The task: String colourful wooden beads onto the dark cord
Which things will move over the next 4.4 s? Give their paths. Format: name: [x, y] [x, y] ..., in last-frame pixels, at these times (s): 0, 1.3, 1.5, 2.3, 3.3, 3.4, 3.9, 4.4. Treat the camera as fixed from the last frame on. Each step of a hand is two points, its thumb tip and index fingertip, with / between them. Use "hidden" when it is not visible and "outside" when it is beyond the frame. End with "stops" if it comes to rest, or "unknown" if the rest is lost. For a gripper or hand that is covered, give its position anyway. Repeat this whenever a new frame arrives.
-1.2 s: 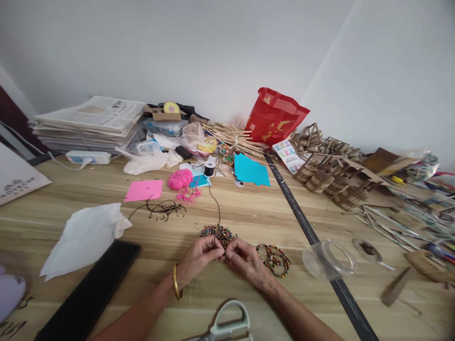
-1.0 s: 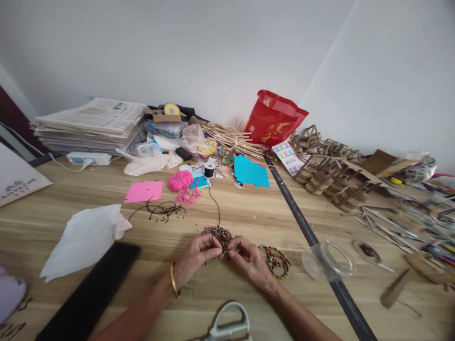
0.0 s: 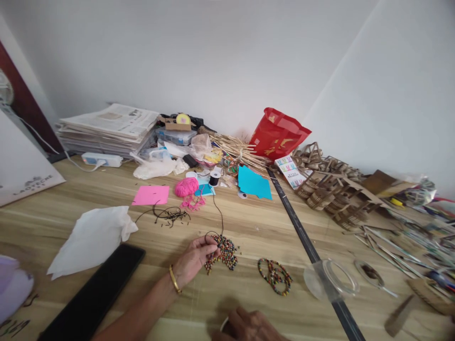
white-handled scissors: [225, 327] [232, 248] [234, 249] [233, 253] [234, 249] [236, 246] [243, 240] [240, 259]
left hand: [218, 248]/[215, 245] [212, 239]/[210, 237] [213, 240]/[210, 238] [216, 245]/[214, 242] [217, 244]/[214, 240] [217, 245]/[216, 239] [215, 243]/[213, 238] [211, 237]/[209, 233]
right hand: outside/[218, 334] [225, 257]/[226, 235] [225, 261]/[225, 238] [226, 266]/[224, 242] [232, 256]/[226, 241] [232, 253]/[228, 238] [239, 248]/[228, 245] [241, 257]/[229, 272]

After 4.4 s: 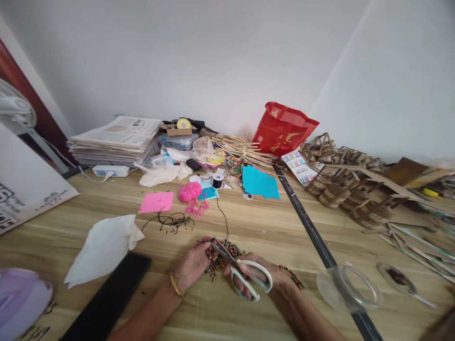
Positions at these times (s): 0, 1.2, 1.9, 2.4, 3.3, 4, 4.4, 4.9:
white-handled scissors: [240, 270] [241, 256] [235, 257] [238, 260] [247, 259] [243, 269] [240, 269] [239, 267]
wooden bead bracelet: [212, 267] [218, 269] [220, 270] [226, 269] [217, 265] [217, 263] [221, 264] [222, 265]
left hand: [212, 244]/[211, 240] [221, 254]/[222, 255] [227, 258]/[227, 255] [229, 261]/[232, 255] [224, 248]/[224, 251] [219, 241]/[218, 245] [226, 248]/[226, 252] [228, 251]/[228, 254]
right hand: [242, 267]/[232, 282] [230, 270]/[228, 248] [224, 273]/[227, 253] [224, 269]/[229, 251] [235, 262]/[231, 248] [237, 279]/[236, 264] [233, 276]/[231, 262] [233, 275]/[231, 263]

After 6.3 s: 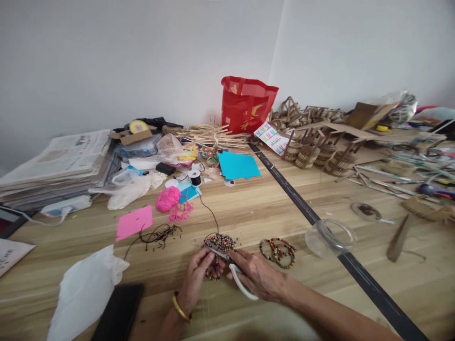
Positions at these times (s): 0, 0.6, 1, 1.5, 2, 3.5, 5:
white-handled scissors: [233, 267] [245, 282] [255, 280] [242, 294] [241, 291] stops
wooden bead bracelet: [214, 270] [223, 283] [219, 279] [224, 281] [231, 290] [292, 256] [284, 254]
left hand: [218, 253]/[221, 259] [230, 264]/[231, 268] [229, 266]/[227, 271] [228, 270]/[229, 267] [240, 286]/[232, 279] [232, 275]/[233, 270] [216, 258]/[217, 255]
right hand: [232, 275]/[225, 264] [244, 293]/[236, 283] [258, 289]/[248, 276] [247, 304]/[232, 285] [236, 293]/[227, 281] [299, 258]/[295, 258] [290, 257]/[287, 257]

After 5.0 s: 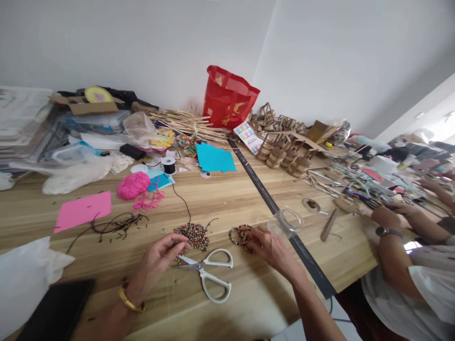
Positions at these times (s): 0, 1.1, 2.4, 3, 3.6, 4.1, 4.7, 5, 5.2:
white-handled scissors: [208, 272] [208, 272] [203, 274] [206, 268] [205, 270] [204, 268] [209, 263] [218, 260] [219, 274]
left hand: [186, 244]/[187, 242] [187, 246]/[188, 243] [124, 274]/[128, 271] [134, 272]/[132, 282] [115, 290]/[118, 287] [82, 323]/[95, 322] [103, 271]/[107, 280] [123, 249]/[128, 246] [149, 264]/[152, 245]
right hand: [254, 241]/[251, 241] [255, 232]/[250, 231] [208, 276]/[208, 270] [218, 282]/[208, 273] [214, 275]/[203, 264] [216, 270]/[204, 264] [220, 267]/[209, 260] [227, 269]/[216, 260] [231, 282]/[219, 273]

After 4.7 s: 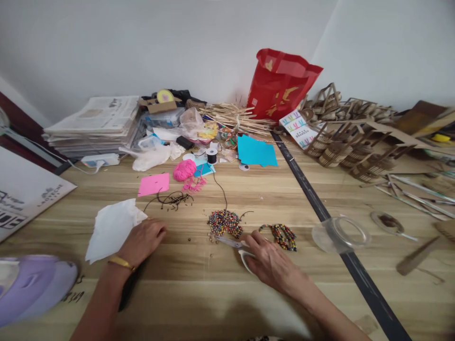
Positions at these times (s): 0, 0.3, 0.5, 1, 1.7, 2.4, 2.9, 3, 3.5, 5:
white-handled scissors: [241, 249] [250, 249] [249, 262] [244, 265] [250, 266] stops
long dark cord: [223, 191] [223, 191] [223, 191] [223, 191] [223, 191] [223, 191] [223, 191] [223, 191] [223, 191] [252, 217]
white spool of dark cord: [211, 156] [211, 156] [211, 156] [211, 156] [211, 156] [211, 156] [211, 156] [211, 156] [211, 156] [217, 169]
left hand: [163, 229]/[165, 236] [175, 217]/[179, 216] [192, 234]/[195, 219] [216, 245]/[215, 216] [228, 238]/[228, 214] [221, 216]/[224, 206] [219, 216]/[224, 207] [218, 215]/[223, 207] [220, 224]/[228, 214] unknown
right hand: [251, 255]/[242, 246] [259, 259]/[248, 248] [261, 273]/[250, 261] [259, 274]/[247, 265] [251, 220]/[245, 220] [248, 214]/[247, 217] [246, 218]/[245, 220] [246, 219]/[245, 221] [236, 216]/[239, 219] [253, 196]/[248, 197]

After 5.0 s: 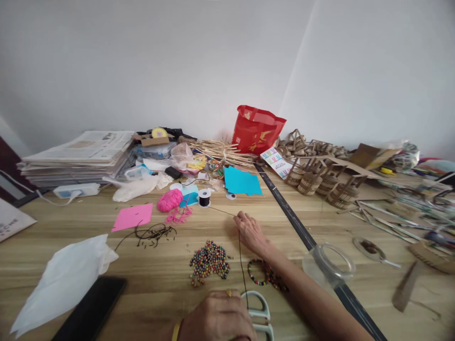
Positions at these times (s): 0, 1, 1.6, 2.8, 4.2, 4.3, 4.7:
long dark cord: [240, 251] [225, 240] [237, 238] [240, 234] [250, 236] stops
right hand: [241, 226]/[236, 227] [220, 256]/[220, 264] [245, 236]/[246, 242] [249, 228]/[246, 232] [207, 272]/[203, 262] [207, 269]/[203, 263] [211, 262]/[209, 265]

